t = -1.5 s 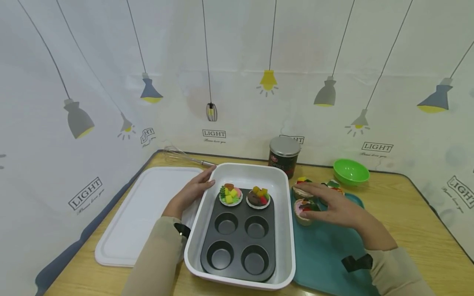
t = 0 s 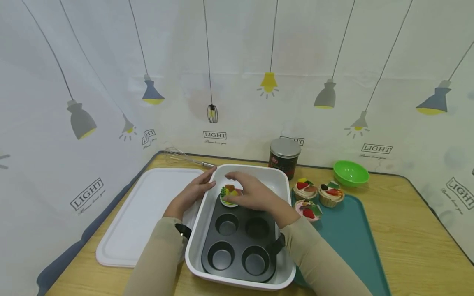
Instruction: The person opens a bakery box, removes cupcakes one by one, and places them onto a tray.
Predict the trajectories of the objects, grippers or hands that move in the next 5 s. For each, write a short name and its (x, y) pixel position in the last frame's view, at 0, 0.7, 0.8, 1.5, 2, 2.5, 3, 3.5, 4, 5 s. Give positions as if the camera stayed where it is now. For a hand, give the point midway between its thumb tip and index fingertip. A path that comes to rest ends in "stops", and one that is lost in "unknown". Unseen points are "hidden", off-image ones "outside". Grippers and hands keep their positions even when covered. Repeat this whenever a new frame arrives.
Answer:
cupcake with yellow and green fruit topping: (230, 196) (231, 196) (230, 196) (231, 195) (229, 189) (244, 179) (309, 184) (340, 200) (336, 214) (336, 215)
right hand: (227, 185) (229, 194) (230, 193) (230, 192) (228, 186) (242, 178) (300, 180) (332, 196) (328, 210) (329, 210)

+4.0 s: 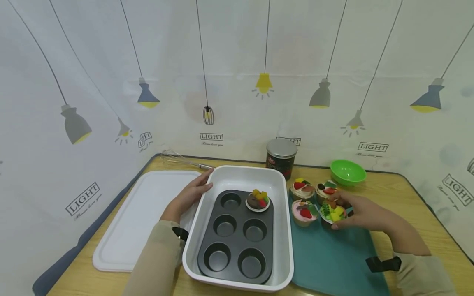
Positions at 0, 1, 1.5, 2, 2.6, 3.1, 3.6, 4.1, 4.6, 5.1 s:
right hand: (325, 209) (326, 209) (318, 201) (261, 195) (253, 201) (253, 200) (252, 200) (252, 199) stops

